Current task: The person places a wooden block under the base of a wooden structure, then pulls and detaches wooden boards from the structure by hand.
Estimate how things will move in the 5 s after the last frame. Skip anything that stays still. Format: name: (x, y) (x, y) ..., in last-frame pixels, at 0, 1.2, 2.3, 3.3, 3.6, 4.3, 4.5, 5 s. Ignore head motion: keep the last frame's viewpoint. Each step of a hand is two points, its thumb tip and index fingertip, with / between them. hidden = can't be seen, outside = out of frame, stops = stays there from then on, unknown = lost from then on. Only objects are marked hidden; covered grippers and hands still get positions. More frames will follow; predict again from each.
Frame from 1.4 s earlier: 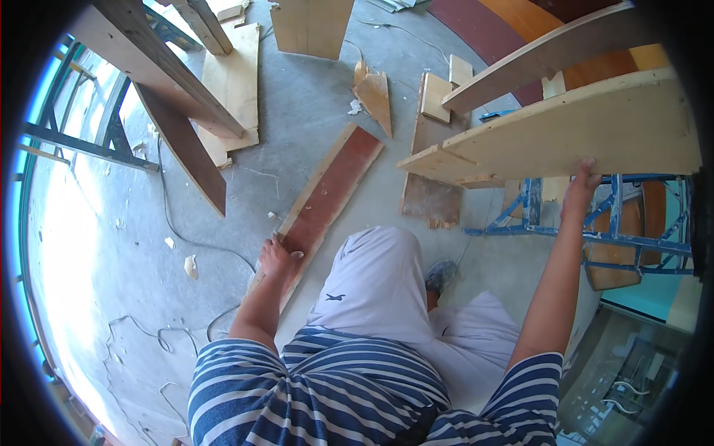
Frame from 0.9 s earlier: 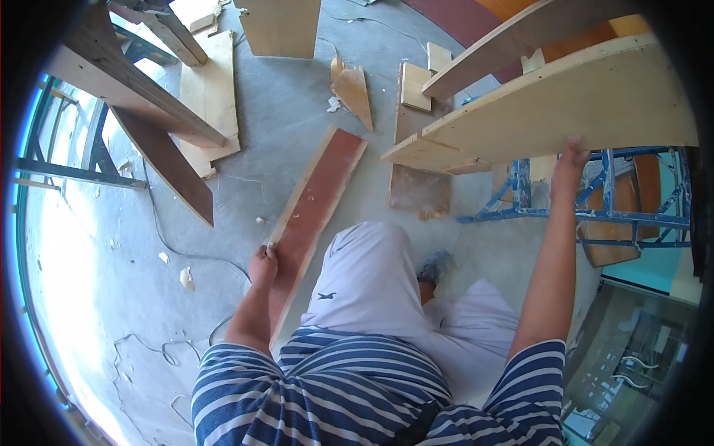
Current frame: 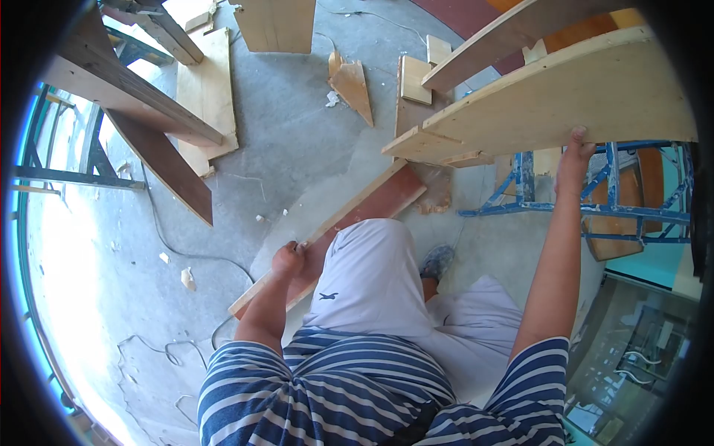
long red-faced wooden plank: (329, 237) (306, 243) (307, 248) (315, 148) (294, 144) (302, 186) (320, 156) (368, 127)
small pale wooden block: (416, 80) (416, 80) (416, 80) (416, 80) (405, 54) (393, 44) stops
left hand: (302, 244)/(297, 247) (282, 249)/(276, 253) (287, 255)/(280, 260) (321, 134)/(311, 127) (303, 138)/(287, 139) (284, 196)/(272, 206) (301, 165)/(287, 173) (353, 116)/(346, 118)
right hand: (580, 126)/(584, 130) (581, 128)/(584, 132) (581, 127)/(582, 126) (579, 126)/(584, 127) (579, 127)/(583, 128) (605, 135)/(588, 122) stops

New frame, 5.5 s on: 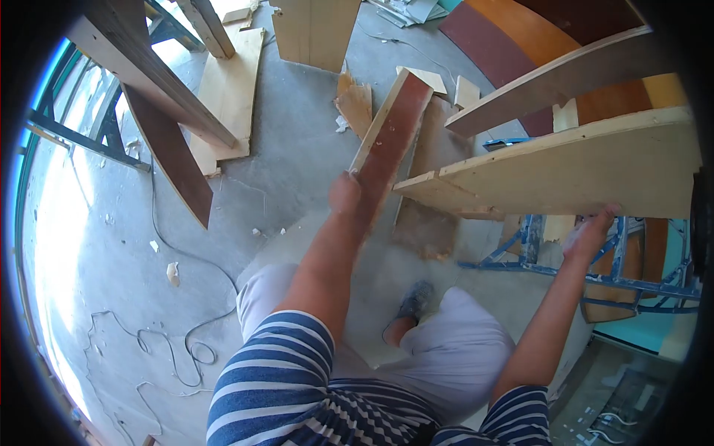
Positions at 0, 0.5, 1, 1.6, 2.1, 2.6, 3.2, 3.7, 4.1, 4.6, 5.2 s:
long red-faced wooden plank: (374, 173) (372, 176) (365, 186) (358, 184) (365, 182) (370, 179) (343, 173) (284, 189) (271, 197) stops
dusty brown plywood board: (433, 158) (433, 158) (433, 158) (433, 158) (433, 158) (433, 158) (433, 158) (433, 158) (433, 158) (433, 158) (418, 154)
broken triangular plywood scrap: (355, 104) (355, 104) (355, 104) (355, 104) (355, 104) (355, 104) (355, 104) (345, 101) (325, 106) stops
left hand: (352, 172)/(350, 179) (353, 172)/(350, 176) (346, 184)/(341, 190) (339, 180)/(334, 187) (348, 178)/(342, 183) (351, 176)/(345, 179) (322, 173)/(315, 174) (254, 204)/(249, 203) (391, 193)/(373, 188) (394, 236)/(387, 225) (383, 206)/(359, 177)

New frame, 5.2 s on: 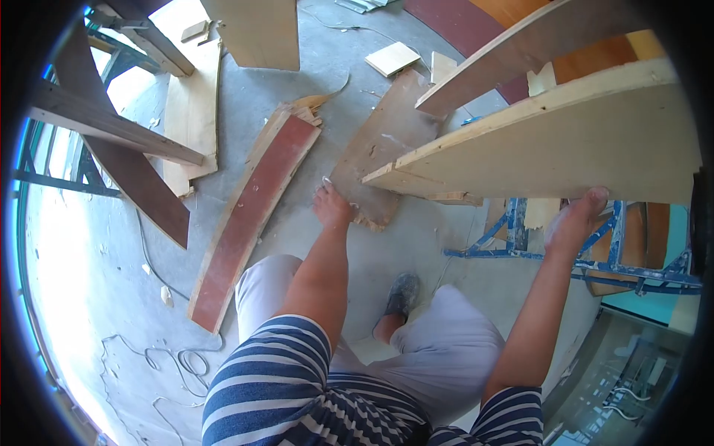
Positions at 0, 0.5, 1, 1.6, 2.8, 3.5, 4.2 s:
dusty brown plywood board: (385, 145) (385, 143) (391, 147) (361, 147) (329, 219) (347, 233) (366, 225)
small pale wooden block: (392, 58) (392, 58) (390, 58) (388, 56) (372, 73) stops
left hand: (353, 204)/(324, 178) (347, 200)/(326, 176) (345, 202)/(332, 196) (302, 189)/(292, 192) (264, 274)/(264, 257) (304, 248)/(303, 225) (316, 269)/(323, 250)

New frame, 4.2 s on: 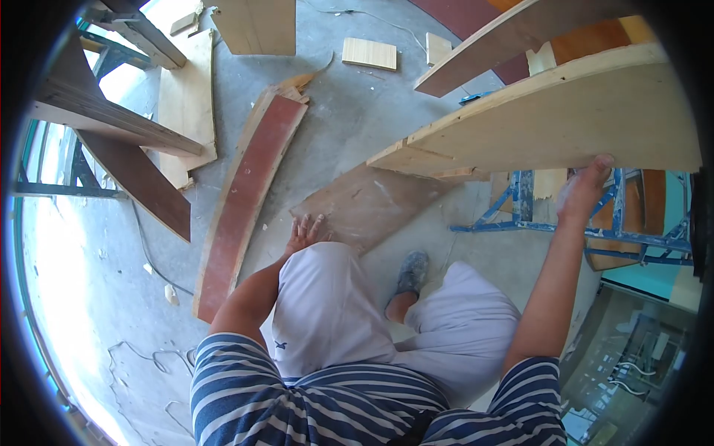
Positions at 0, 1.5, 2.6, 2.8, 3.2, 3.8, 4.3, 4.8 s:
long red-faced wooden plank: (245, 195) (245, 195) (262, 226) (265, 216) (272, 213) (285, 229) (253, 262) (265, 227)
dusty brown plywood board: (374, 203) (382, 180) stops
left hand: (326, 252)/(331, 232) (310, 209)/(321, 177) (268, 246)/(257, 207) (268, 241)/(267, 194) (272, 242)/(271, 192) (287, 238)/(284, 217) (266, 277)/(247, 249) (279, 236)/(263, 208)

